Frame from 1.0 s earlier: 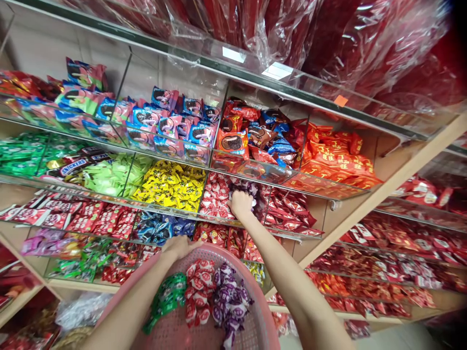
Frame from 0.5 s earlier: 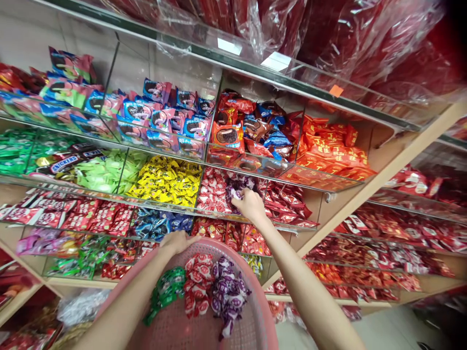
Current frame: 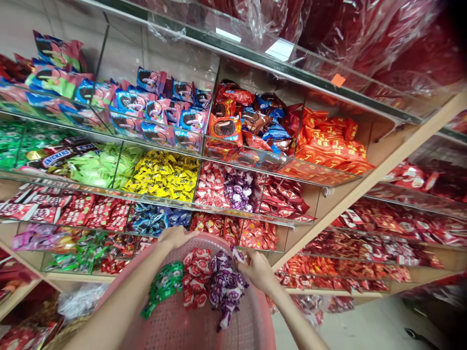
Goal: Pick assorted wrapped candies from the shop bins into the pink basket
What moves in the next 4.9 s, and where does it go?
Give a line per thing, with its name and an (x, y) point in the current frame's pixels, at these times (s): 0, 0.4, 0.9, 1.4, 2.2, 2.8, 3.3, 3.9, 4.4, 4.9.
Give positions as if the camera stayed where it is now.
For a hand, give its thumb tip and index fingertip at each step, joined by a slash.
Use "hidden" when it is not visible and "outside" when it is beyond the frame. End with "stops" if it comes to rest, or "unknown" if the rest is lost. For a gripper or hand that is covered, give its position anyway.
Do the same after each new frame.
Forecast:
pink plastic basket: (187, 303) (186, 301) (186, 302) (185, 296) (186, 291) (186, 293) (186, 292) (185, 301) stops
right hand: (241, 260)/(242, 260) (239, 267)/(239, 260) (230, 263)/(231, 255) (220, 278)/(215, 260) (236, 179)/(237, 171) (237, 183)/(238, 172) (237, 187)/(235, 175) (214, 286)/(204, 269) (206, 323)/(205, 318) (215, 324)/(211, 318)

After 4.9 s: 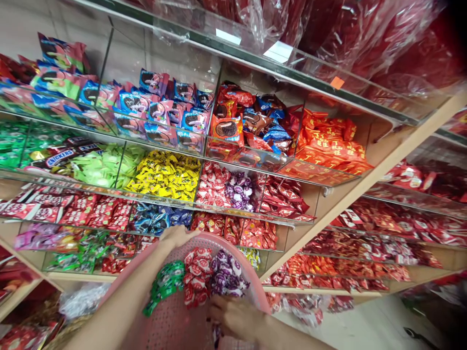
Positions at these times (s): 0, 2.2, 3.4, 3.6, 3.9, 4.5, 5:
pink plastic basket: (187, 302) (188, 298) (187, 302) (186, 300) (186, 297) (187, 286) (187, 287)

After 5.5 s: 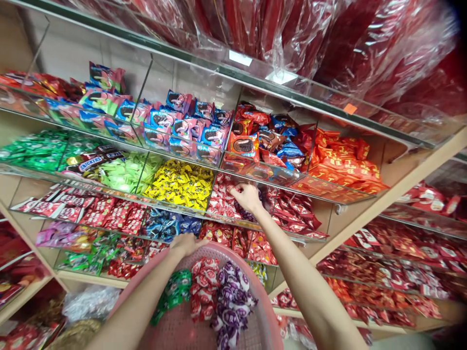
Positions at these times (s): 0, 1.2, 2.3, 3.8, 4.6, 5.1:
red and white wrapped candy: (236, 190) (211, 274) hidden hidden hidden hidden
red and white wrapped candy: hidden hidden hidden (240, 206) (218, 269) (218, 266)
right hand: (231, 189)/(234, 194) (206, 288)/(207, 276) (231, 201)/(231, 193) (237, 208)/(241, 205) (219, 273)/(223, 274) (217, 270)/(222, 272)

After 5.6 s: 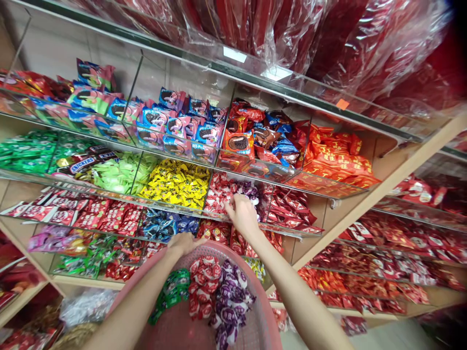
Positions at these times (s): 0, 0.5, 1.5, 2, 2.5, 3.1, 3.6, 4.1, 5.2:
red and white wrapped candy: hidden (225, 197) (199, 270) (199, 263) hidden hidden hidden hidden hidden
red and white wrapped candy: hidden hidden hidden hidden (234, 187) (239, 188) (213, 266) (207, 265) hidden
right hand: (225, 203)/(230, 205) (223, 200)/(229, 195) (200, 275)/(201, 269) (196, 265)/(201, 259) (233, 190)/(234, 185) (236, 194)/(239, 185) (211, 273)/(209, 261) (209, 272)/(207, 259) (223, 182)/(224, 178)

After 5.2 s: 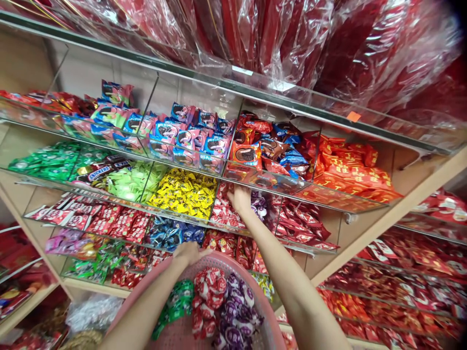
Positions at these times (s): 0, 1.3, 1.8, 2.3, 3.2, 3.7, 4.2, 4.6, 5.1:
pink plastic basket: (198, 316) (198, 331) (197, 333) (196, 332) (198, 332) (199, 335) (198, 336) (197, 333) (196, 324)
red and white wrapped candy: hidden hidden hidden hidden (233, 213) (214, 261) (191, 348) (193, 343) (197, 344)
right hand: (230, 191)/(232, 187) (218, 306)/(214, 282) (211, 333)/(213, 313) (216, 329)/(220, 311) (232, 218)/(231, 208) (213, 269)/(213, 259) outside/(194, 348) (195, 348)/(196, 327) (224, 213)/(230, 210)

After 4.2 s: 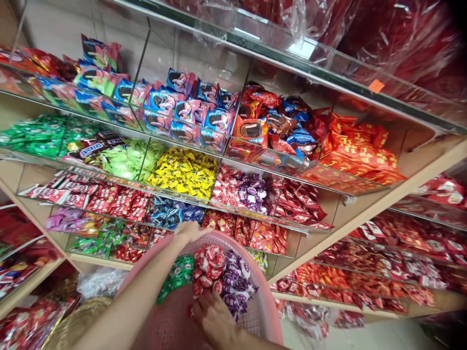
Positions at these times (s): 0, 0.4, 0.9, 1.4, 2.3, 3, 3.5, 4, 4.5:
pink plastic basket: (198, 301) (198, 299) (196, 292) (197, 289) (198, 291) (197, 303) (198, 299) (197, 293) (197, 293)
red and white wrapped candy: hidden hidden hidden hidden (236, 181) (210, 260) (203, 286) (207, 296) (207, 297)
right hand: (195, 316)/(196, 311) (196, 310)/(197, 294) (224, 193)/(229, 191) (220, 196)/(229, 192) (232, 181)/(239, 183) (209, 271)/(209, 268) (201, 298)/(202, 285) (227, 188)/(237, 187) (227, 192)/(233, 187)

